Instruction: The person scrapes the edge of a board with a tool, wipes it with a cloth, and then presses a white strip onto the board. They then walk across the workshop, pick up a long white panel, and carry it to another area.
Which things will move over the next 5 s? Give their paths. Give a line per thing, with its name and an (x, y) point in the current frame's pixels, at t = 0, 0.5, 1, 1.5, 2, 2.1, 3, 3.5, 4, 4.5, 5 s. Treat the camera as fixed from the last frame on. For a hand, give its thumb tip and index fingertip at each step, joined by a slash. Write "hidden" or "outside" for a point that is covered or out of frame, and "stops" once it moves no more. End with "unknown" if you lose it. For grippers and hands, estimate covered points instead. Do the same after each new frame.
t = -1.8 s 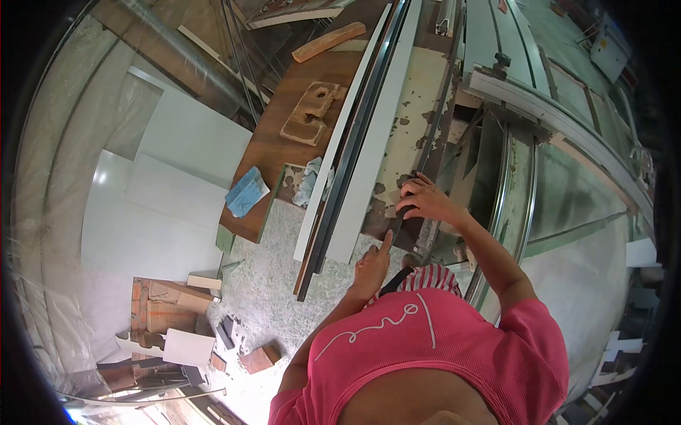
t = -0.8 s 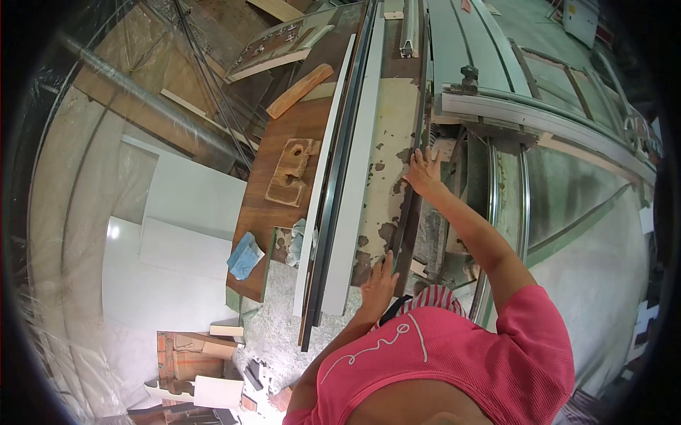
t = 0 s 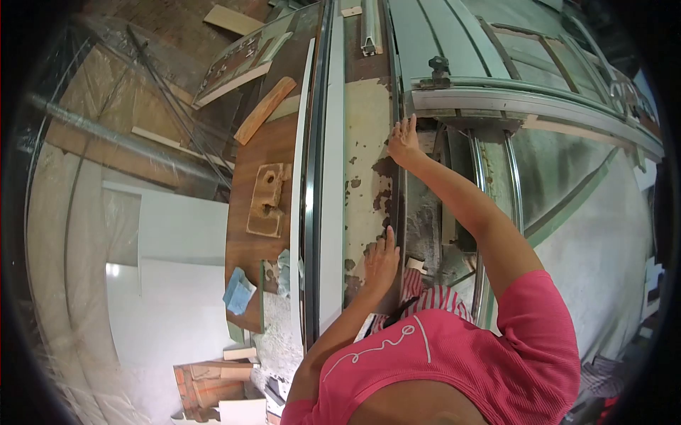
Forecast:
long thin green board strip: (397, 122) (388, 85) (386, 75) (382, 63) (381, 60) (381, 59) (382, 56) (385, 55) (387, 55) (386, 58) (377, 54)
left hand: (397, 250)/(388, 227) (398, 204)/(388, 181) (398, 176)/(390, 155) (399, 157)/(390, 138) (395, 137)/(387, 118) (395, 135)/(387, 117) (395, 119)/(386, 105) (396, 121)/(389, 107) (396, 121)/(389, 106) (397, 122)/(389, 107) (388, 120)/(383, 109)
right hand: (391, 150)/(395, 129) (393, 117)/(392, 99) (390, 103)/(391, 84) (390, 83)/(392, 71) (387, 92)/(391, 83) (387, 95)/(391, 87) (388, 93)/(389, 76) (394, 84)/(394, 68) (392, 73)/(394, 64) (393, 66)/(398, 61) (380, 58)/(387, 61)

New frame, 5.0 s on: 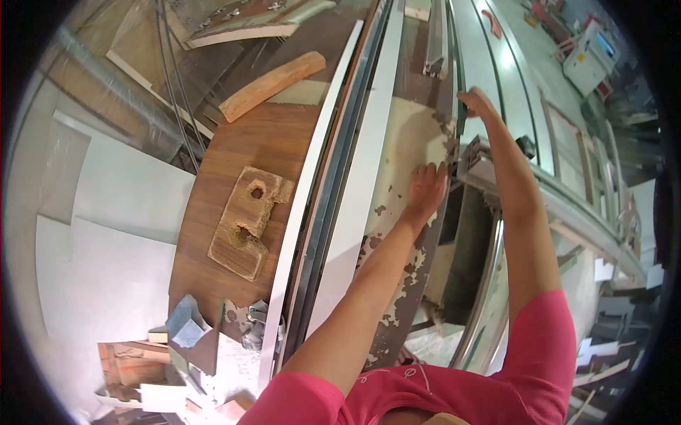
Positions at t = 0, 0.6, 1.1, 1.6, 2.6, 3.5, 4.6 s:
long thin green board strip: (461, 90) (455, 181) (426, 249) (360, 251) (329, 236) (386, 260) (386, 260)
left hand: (442, 179)/(442, 163) (458, 229)/(446, 232) (406, 310)/(396, 302) (353, 309)/(346, 304) (314, 323)/(297, 303) (394, 367)/(385, 351) outside
right hand: (456, 93)/(460, 101) (416, 324)/(410, 317) (345, 402)/(340, 378) (329, 397)/(324, 384) (437, 411)/(436, 400) outside outside

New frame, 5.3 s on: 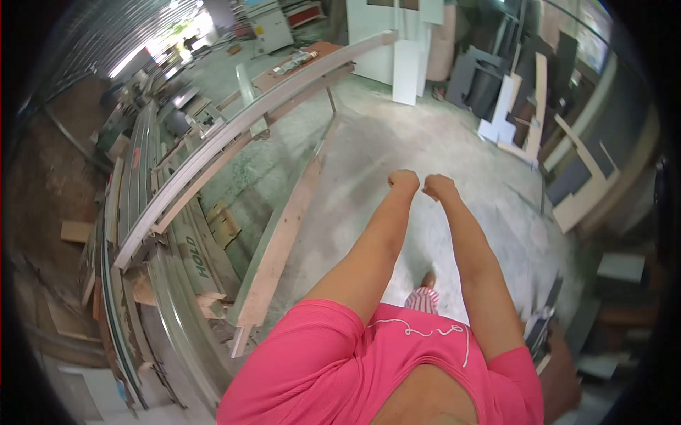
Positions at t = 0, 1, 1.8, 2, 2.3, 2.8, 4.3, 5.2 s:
left hand: (409, 187)/(406, 182) (425, 71)/(425, 72) (419, 47)/(417, 48) (416, 45)/(415, 46) (411, 41)/(410, 43) (396, 35)/(395, 36) (379, 34)/(377, 36) (326, 32)/(324, 34)
right hand: (426, 188)/(432, 192) (436, 72)/(439, 73) (422, 49)/(423, 51) (419, 48)/(420, 50) (413, 45)/(415, 47) (408, 47)/(409, 49) (378, 33)/(379, 34) (325, 28)/(326, 29)

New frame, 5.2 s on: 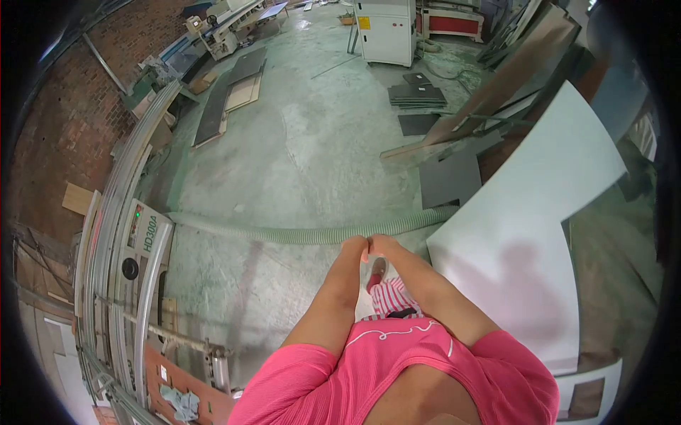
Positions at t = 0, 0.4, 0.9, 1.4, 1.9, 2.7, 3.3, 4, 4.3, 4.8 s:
left hand: (364, 264)/(361, 257) (339, 190)/(335, 189) (359, 142)/(358, 141) (338, 108)/(337, 109) (296, 89)/(297, 90) (298, 57)/(298, 58) (291, 29)/(291, 30) (293, 12)/(293, 10) (295, 20)/(296, 18) (302, 20)/(304, 20)
right hand: (370, 251)/(372, 251) (347, 182)/(348, 182) (364, 142)/(365, 143) (342, 117)/(345, 118) (302, 85)/(304, 86) (300, 56)/(302, 58) (293, 28)/(294, 29) (294, 11)/(294, 12) (300, 17)/(301, 17) (314, 22)/(315, 24)

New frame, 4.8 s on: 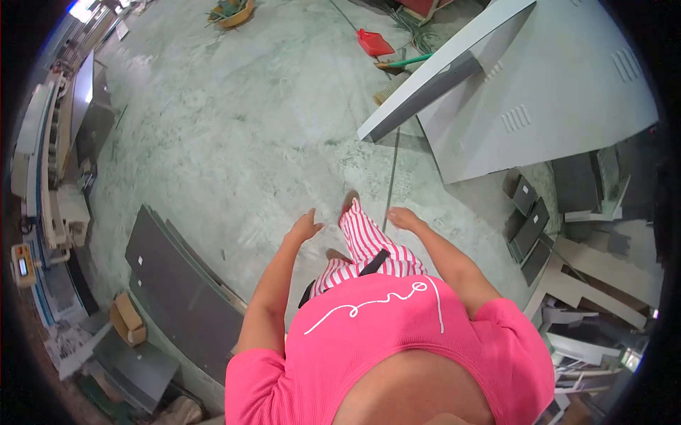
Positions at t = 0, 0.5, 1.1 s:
left hand: (322, 226)/(312, 208) (273, 134)/(267, 137) (275, 37)/(273, 41)
right hand: (390, 221)/(391, 217) (387, 153)/(387, 153) (369, 68)/(369, 73)

